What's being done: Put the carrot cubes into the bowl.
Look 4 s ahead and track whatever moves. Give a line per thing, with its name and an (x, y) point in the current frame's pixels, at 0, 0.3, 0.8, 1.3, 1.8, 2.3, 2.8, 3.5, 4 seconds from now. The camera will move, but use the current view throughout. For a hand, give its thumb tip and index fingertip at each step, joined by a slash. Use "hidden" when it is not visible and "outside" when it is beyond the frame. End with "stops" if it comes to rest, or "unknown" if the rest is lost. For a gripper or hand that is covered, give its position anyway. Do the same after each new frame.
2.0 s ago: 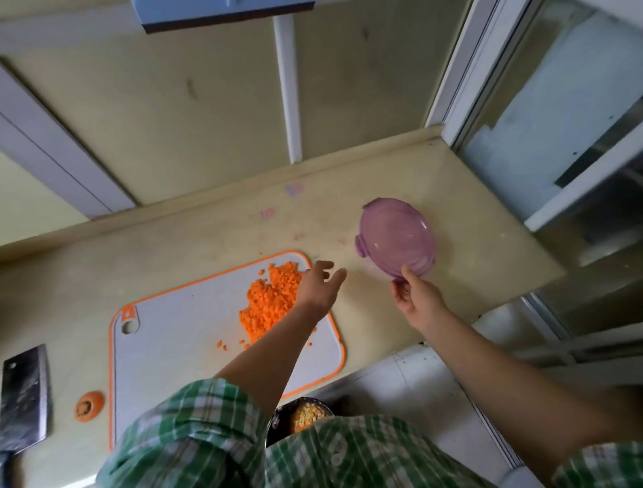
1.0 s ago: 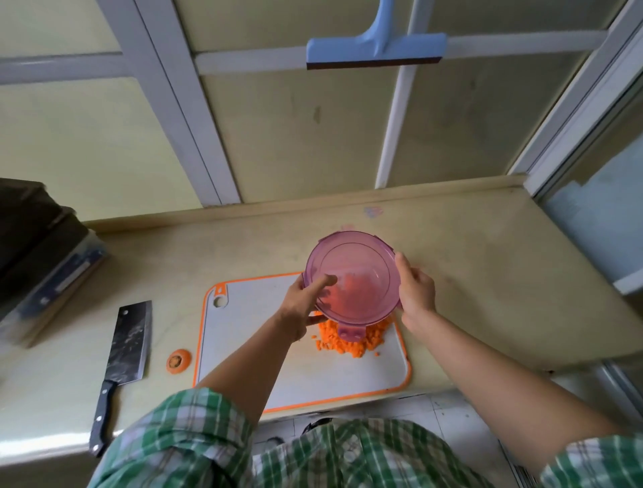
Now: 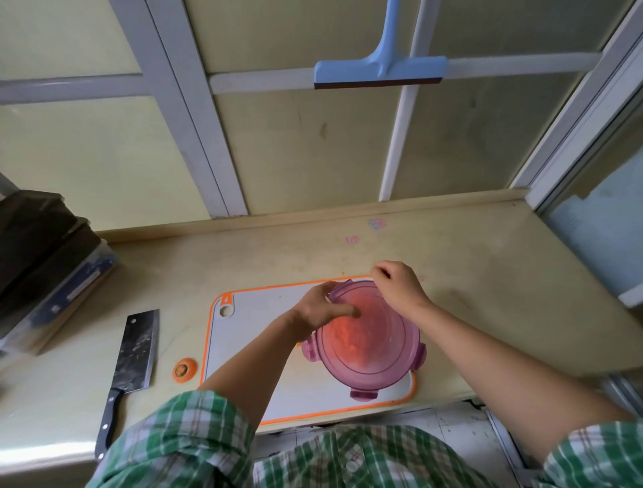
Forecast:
purple plastic lid: (366, 336) (363, 332) (365, 331) (339, 285) (357, 274) (410, 268) (457, 298) (515, 299) (507, 298)
clear plastic bowl: (364, 338) (362, 334) (363, 334) (338, 300) (343, 292) (346, 282) (394, 283) (436, 276) (449, 302)
left hand: (360, 316)/(355, 295) (350, 317)/(347, 291) (344, 322)/(350, 303) (332, 286)/(321, 294) (345, 274)/(319, 261) (329, 267)/(311, 258) (368, 278)/(355, 269) (404, 272)/(393, 262) (396, 309)/(399, 302)
right hand: (376, 270)/(386, 282) (391, 271)/(395, 286) (380, 264)/(383, 282) (345, 311)/(351, 269) (360, 297)/(363, 274) (445, 259)/(429, 258) (462, 301)/(449, 315) (504, 306)/(489, 311) (478, 323)/(473, 307)

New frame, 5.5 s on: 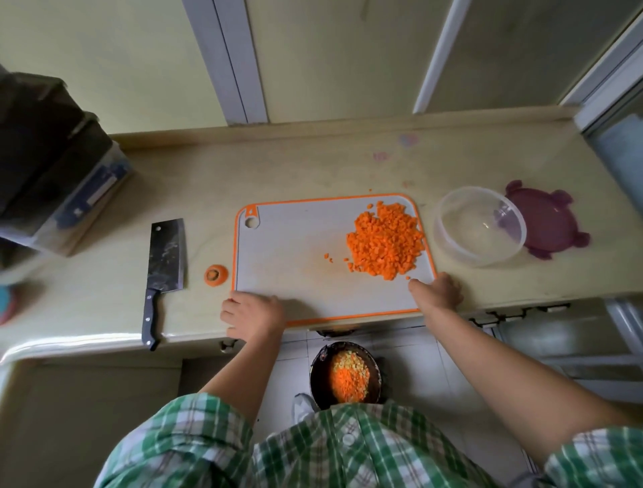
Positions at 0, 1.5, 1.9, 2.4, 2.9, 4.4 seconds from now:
clear plastic bowl: (479, 226) (479, 226) (479, 226) (479, 226) (479, 226) (452, 233)
white cutting board with orange rim: (332, 260) (319, 272) (319, 272) (321, 272) (323, 273) (272, 243)
pile of diced carrot cubes: (386, 241) (379, 263) (380, 261) (381, 260) (381, 260) (338, 234)
left hand: (266, 298)/(238, 300) (293, 319)/(292, 330) (298, 306)/(292, 317) (308, 308)/(287, 325) (306, 310)/(285, 296) (250, 287)/(224, 271)
right hand: (411, 283)/(434, 283) (418, 302)/(413, 293) (409, 291)/(407, 294) (407, 287)/(405, 290) (410, 280)/(403, 285) (440, 256)/(434, 266)

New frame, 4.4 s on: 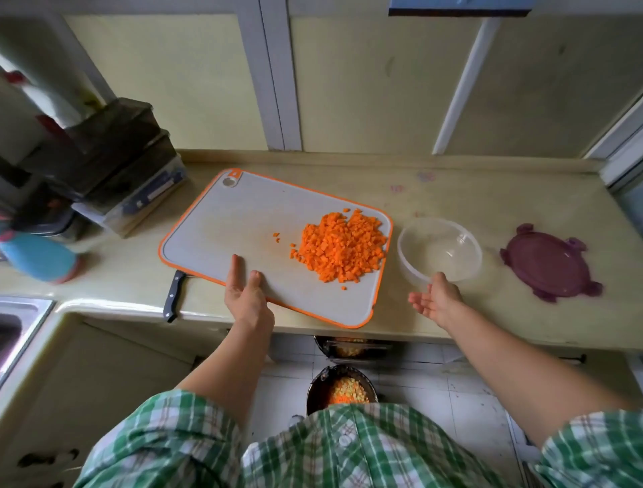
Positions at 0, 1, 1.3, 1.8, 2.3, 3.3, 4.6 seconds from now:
clear plastic bowl: (439, 254) (391, 256) stops
white cutting board with orange rim: (281, 244) (276, 231) stops
pile of diced carrot cubes: (342, 247) (337, 245) (333, 247) (329, 245) (336, 248) (337, 243) (337, 241)
left hand: (256, 277)/(238, 261) (247, 247)/(232, 229) (246, 246)/(232, 229) (246, 246)/(233, 227) stops
right hand: (434, 280)/(426, 287) (365, 244)/(372, 227) (358, 252)/(354, 239) (339, 240)/(343, 222) (379, 249)/(374, 243) (317, 256)/(318, 244) (334, 249)/(333, 243)

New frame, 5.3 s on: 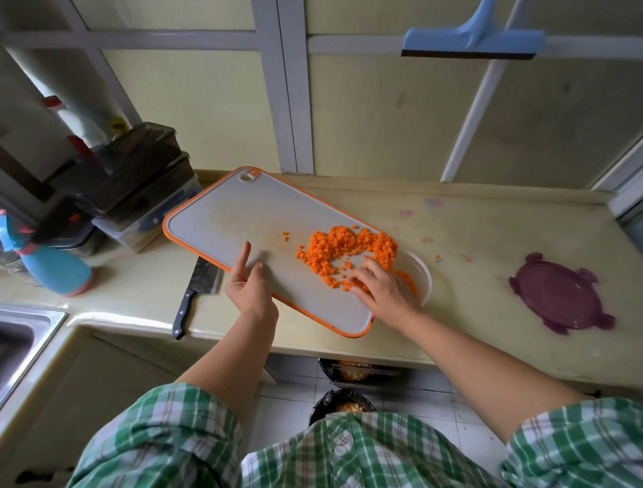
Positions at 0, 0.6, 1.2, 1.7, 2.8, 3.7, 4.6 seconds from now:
white cutting board with orange rim: (281, 247) (283, 250) (282, 248) (282, 247) (283, 249) (289, 251) (300, 251)
left hand: (262, 267)/(253, 246) (264, 268)/(253, 248) (263, 266)/(254, 247) (261, 266)/(254, 248) (262, 267)/(255, 248) (262, 266)/(257, 247) (270, 260)/(265, 243)
right hand: (352, 289)/(353, 279) (380, 274)/(380, 269) (372, 270)/(370, 265) (386, 277)/(379, 276) (389, 273)/(384, 271) (351, 271)/(344, 250) (370, 270)/(363, 262)

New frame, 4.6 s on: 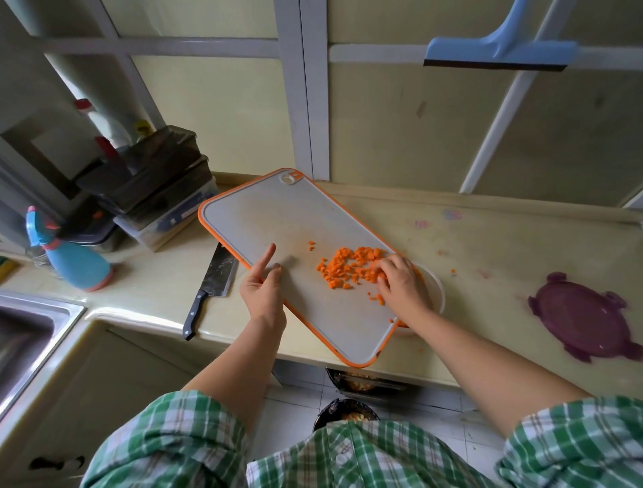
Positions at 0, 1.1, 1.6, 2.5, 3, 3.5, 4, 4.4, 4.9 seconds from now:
pile of diced carrot cubes: (355, 267) (350, 266) (349, 263) (407, 287) (410, 290) (413, 283) (417, 298) (420, 297) (423, 292)
right hand: (381, 282)/(374, 274) (372, 275)/(368, 254) (383, 279)/(379, 262) (345, 280)/(352, 253) (323, 270)/(327, 240) (386, 284)/(402, 265) (336, 285)/(340, 256) (367, 283)/(376, 260) (391, 285)/(406, 267)

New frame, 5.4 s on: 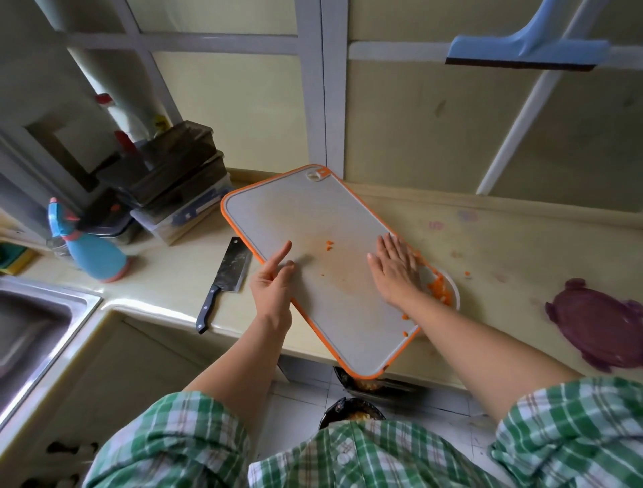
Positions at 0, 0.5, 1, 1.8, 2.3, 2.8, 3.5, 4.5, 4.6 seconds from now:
white cutting board with orange rim: (328, 263) (326, 260) (326, 264) (330, 268) (326, 261) (321, 256) (309, 249) (303, 254) (303, 254)
pile of diced carrot cubes: (437, 289) (437, 302) (439, 307) stops
left hand: (293, 265)/(290, 246) (293, 262)/(293, 246) (295, 266)/(295, 249) (299, 268)/(300, 248) (298, 268)/(296, 249) (299, 263)/(295, 242) (283, 261)/(280, 241) (274, 264)/(271, 246) (273, 263)/(271, 246)
right hand: (372, 254)/(381, 234) (376, 265)/(392, 246) (377, 279)/(394, 262) (373, 281)/(387, 261) (362, 289)/(367, 264) (395, 295)/(400, 274) (393, 294)/(395, 269) (410, 284)/(427, 272) (396, 287)/(403, 265)

